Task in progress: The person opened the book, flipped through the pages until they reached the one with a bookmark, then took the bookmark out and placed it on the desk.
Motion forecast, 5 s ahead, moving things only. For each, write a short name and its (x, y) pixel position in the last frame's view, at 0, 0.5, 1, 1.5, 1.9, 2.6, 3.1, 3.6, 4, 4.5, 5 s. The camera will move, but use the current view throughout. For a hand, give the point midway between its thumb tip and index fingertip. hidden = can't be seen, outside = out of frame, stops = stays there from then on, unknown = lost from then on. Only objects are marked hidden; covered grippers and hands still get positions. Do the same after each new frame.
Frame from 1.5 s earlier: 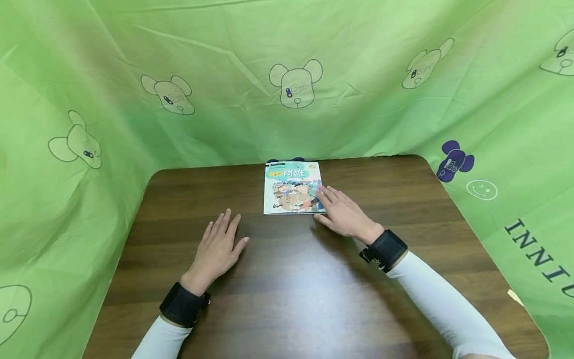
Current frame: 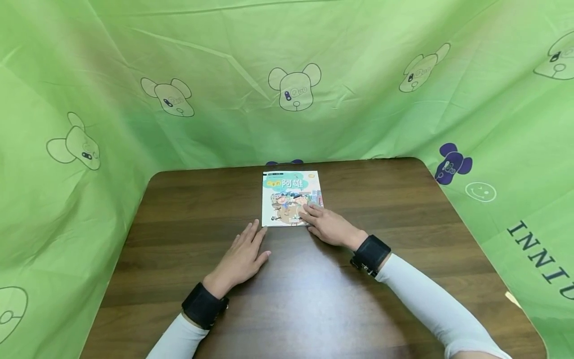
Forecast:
illustrated children's book: (292, 197) (292, 211) (289, 222) (289, 224) (289, 224) (290, 224) (290, 225) (288, 225) (284, 225) (267, 224) (258, 225)
right hand: (310, 222) (310, 239) (308, 253) (314, 255) (317, 251) (315, 241) (322, 217) (316, 241) stops

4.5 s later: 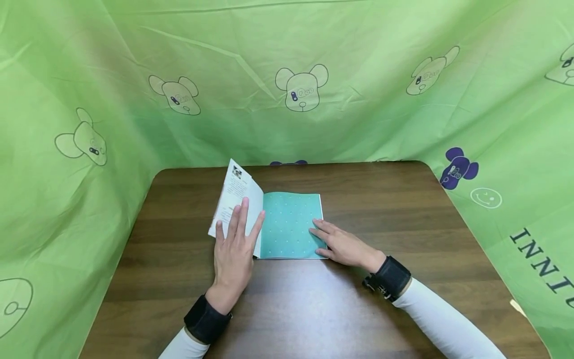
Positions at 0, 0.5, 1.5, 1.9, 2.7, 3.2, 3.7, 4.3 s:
left hand: (256, 230) (254, 247) (270, 259) (271, 258) (277, 251) (276, 250) (271, 246) (265, 240)
right hand: (320, 242) (319, 242) (320, 243) (318, 239) (318, 231) (317, 225) (328, 213) (313, 240)

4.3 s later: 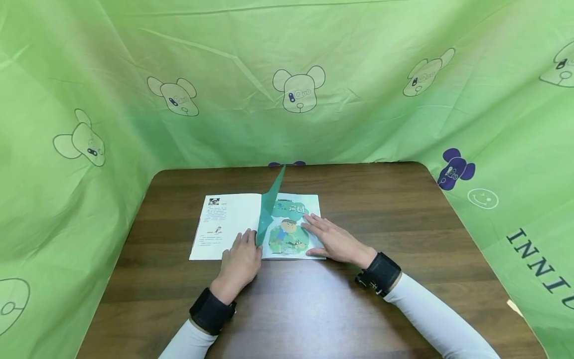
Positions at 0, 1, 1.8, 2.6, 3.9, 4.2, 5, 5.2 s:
left hand: (262, 241) (242, 226) (262, 243) (276, 244) (273, 235) (266, 228) (243, 219) (240, 220)
right hand: (311, 240) (311, 241) (306, 244) (306, 237) (318, 215) (314, 226) (311, 241) (311, 242)

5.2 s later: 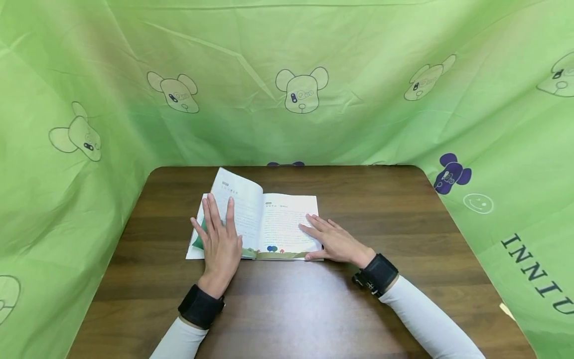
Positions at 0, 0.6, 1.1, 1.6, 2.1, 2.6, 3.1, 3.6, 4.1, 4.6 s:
left hand: (240, 219) (260, 239) (268, 246) (273, 248) (274, 247) unknown
right hand: (310, 243) (308, 243) (308, 242) (308, 240) (309, 236) (309, 231) (309, 229) (310, 225) (313, 220) (310, 232)

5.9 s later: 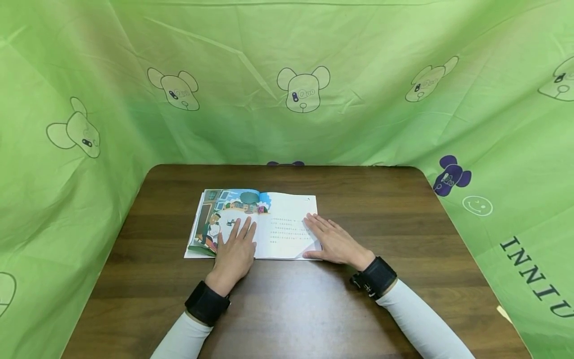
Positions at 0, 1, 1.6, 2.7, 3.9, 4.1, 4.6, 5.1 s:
left hand: (260, 235) (273, 243) (275, 245) (268, 236) (247, 230) (246, 236) (240, 238) (238, 239)
right hand: (311, 238) (310, 238) (311, 232) (315, 221) (311, 238) (311, 238) (311, 238) (308, 233)

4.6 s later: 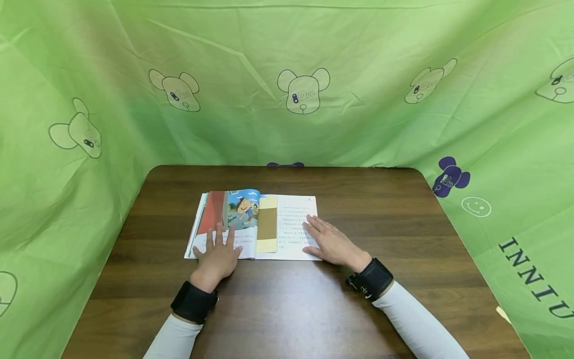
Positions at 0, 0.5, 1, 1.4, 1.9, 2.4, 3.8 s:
cream and brown bookmark: (267, 223) (267, 223) (267, 223) (267, 223) (269, 224) (278, 222) (349, 231)
right hand: (310, 238) (308, 233) (290, 217) (279, 218) (275, 222) (287, 221) (357, 229)

